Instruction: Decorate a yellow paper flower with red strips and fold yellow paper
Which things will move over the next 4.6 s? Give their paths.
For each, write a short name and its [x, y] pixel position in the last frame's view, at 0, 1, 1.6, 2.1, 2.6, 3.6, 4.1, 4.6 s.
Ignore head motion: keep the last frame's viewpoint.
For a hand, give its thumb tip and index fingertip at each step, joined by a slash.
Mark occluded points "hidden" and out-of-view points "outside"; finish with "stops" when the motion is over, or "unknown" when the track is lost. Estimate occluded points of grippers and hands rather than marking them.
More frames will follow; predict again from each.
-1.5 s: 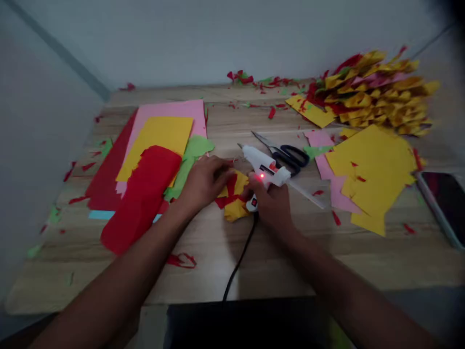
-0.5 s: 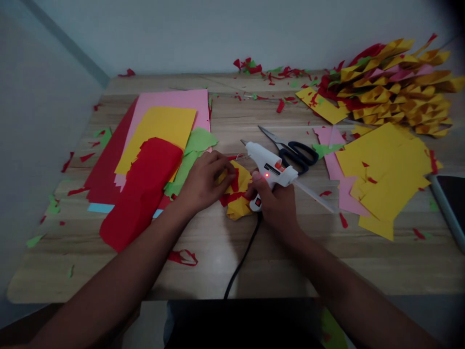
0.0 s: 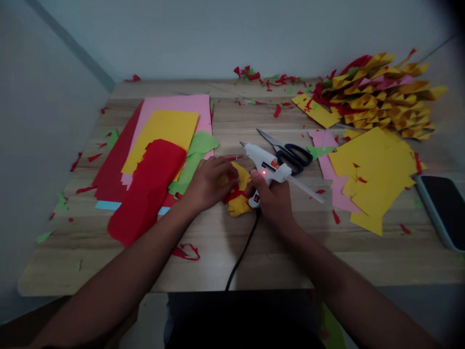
white hot glue gun: [266, 167] [79, 206] outside [49, 213] [53, 212] stops
long crooked red paper scrap: [186, 252] [186, 252] [186, 252] [176, 251] [190, 259] [198, 254] [193, 236] [193, 236]
left hand: [236, 179]/[234, 177] [87, 250]/[95, 229] outside [69, 236]/[64, 235] unknown

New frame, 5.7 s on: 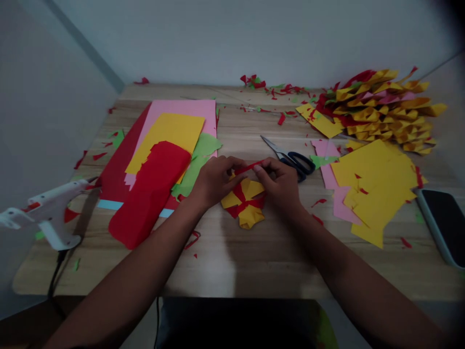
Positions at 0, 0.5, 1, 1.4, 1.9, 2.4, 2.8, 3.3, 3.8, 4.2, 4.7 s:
left hand: [246, 175]/[244, 166] [243, 168]/[241, 167] [249, 179]/[248, 167] [245, 173]/[247, 168] [250, 178]/[242, 177] [248, 173]/[240, 176] [248, 177]/[240, 185] [249, 176]/[241, 181] [243, 167]/[240, 174] [247, 174]/[242, 179] [248, 177]/[244, 177]
right hand: [256, 168]/[259, 175] [250, 173]/[252, 169] [251, 174]/[249, 175] [252, 173]/[251, 178] [254, 169]/[255, 176] [255, 166]/[256, 166] [255, 165]/[259, 173] [253, 166]/[257, 177] [252, 167]/[255, 176] [261, 162]/[264, 173] [250, 175]/[254, 180]

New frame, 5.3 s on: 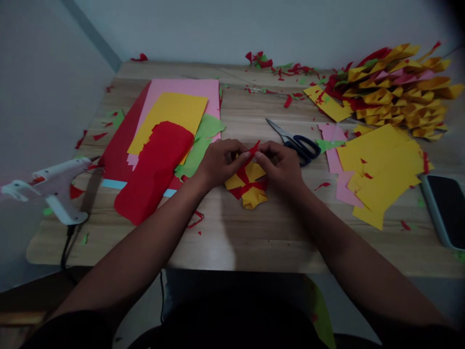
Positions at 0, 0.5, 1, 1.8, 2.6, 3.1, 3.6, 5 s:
short red paper strip: [253, 151] [258, 153] [249, 157] [248, 142] [255, 150] [254, 151] [252, 150] [249, 148]
left hand: [251, 155]/[246, 160] [248, 155]/[245, 151] [244, 156]/[243, 156] [242, 142]/[240, 149] [249, 150]/[244, 154] [251, 145]/[245, 154] [250, 142]/[244, 149] [246, 156]/[243, 158]
right hand: [255, 154]/[256, 157] [268, 144]/[273, 155] [277, 140]/[280, 137] [253, 154]/[253, 156] [253, 154]/[254, 159] [253, 156]/[251, 156] stops

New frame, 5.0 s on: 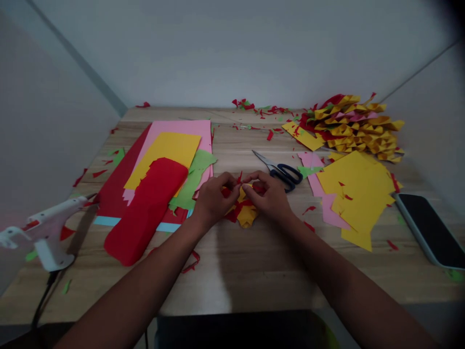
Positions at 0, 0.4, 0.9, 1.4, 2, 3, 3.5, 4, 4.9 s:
short red paper strip: [240, 179] [241, 181] [244, 175] [242, 182] [245, 180] [245, 181] [243, 182] [242, 181] [245, 196]
left hand: [237, 187]/[235, 188] [238, 188]/[238, 187] [238, 181]/[241, 178] [242, 187]/[245, 187] [240, 185]/[241, 179] [244, 186]/[241, 183] [240, 182]/[239, 185] [240, 182]/[238, 184] [239, 194]/[241, 195]
right hand: [243, 187]/[244, 185] [244, 187]/[244, 186] [244, 185]/[243, 186] [243, 183]/[245, 186] [246, 183]/[246, 188] [247, 181]/[249, 187] [248, 181]/[249, 185] [243, 184]/[246, 184] [248, 193]/[251, 197]

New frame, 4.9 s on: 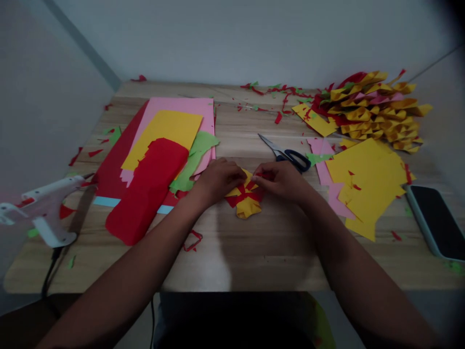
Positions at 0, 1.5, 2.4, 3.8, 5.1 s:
white hot glue gun: [45, 204] [45, 204] [45, 204] [19, 237] [278, 204]
short red paper strip: [248, 181] hidden [224, 160] [229, 167] [229, 167]
left hand: [242, 180]/[244, 180] [254, 180]/[253, 178] [235, 159]/[236, 160] [155, 263]/[142, 235] [242, 178]/[245, 176]
right hand: [252, 179]/[254, 183] [245, 184]/[242, 154] [285, 163]/[287, 152] [183, 313]/[179, 247] [262, 226]/[260, 227]

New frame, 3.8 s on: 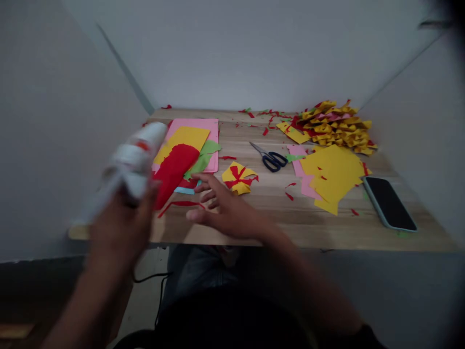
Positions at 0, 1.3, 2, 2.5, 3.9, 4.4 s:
white hot glue gun: [134, 163] [254, 174] [249, 185] [248, 184] [274, 181] [175, 175]
left hand: [182, 193]/[176, 179] [237, 170]/[239, 170] [234, 174]/[237, 173] [233, 174]/[237, 173] [235, 161]/[236, 161] [188, 197]/[184, 191]
right hand: [197, 204]/[196, 182] [245, 190]/[245, 195] [242, 188]/[245, 197] [241, 188]/[248, 198] [266, 192]/[268, 186] [182, 200]/[190, 169]

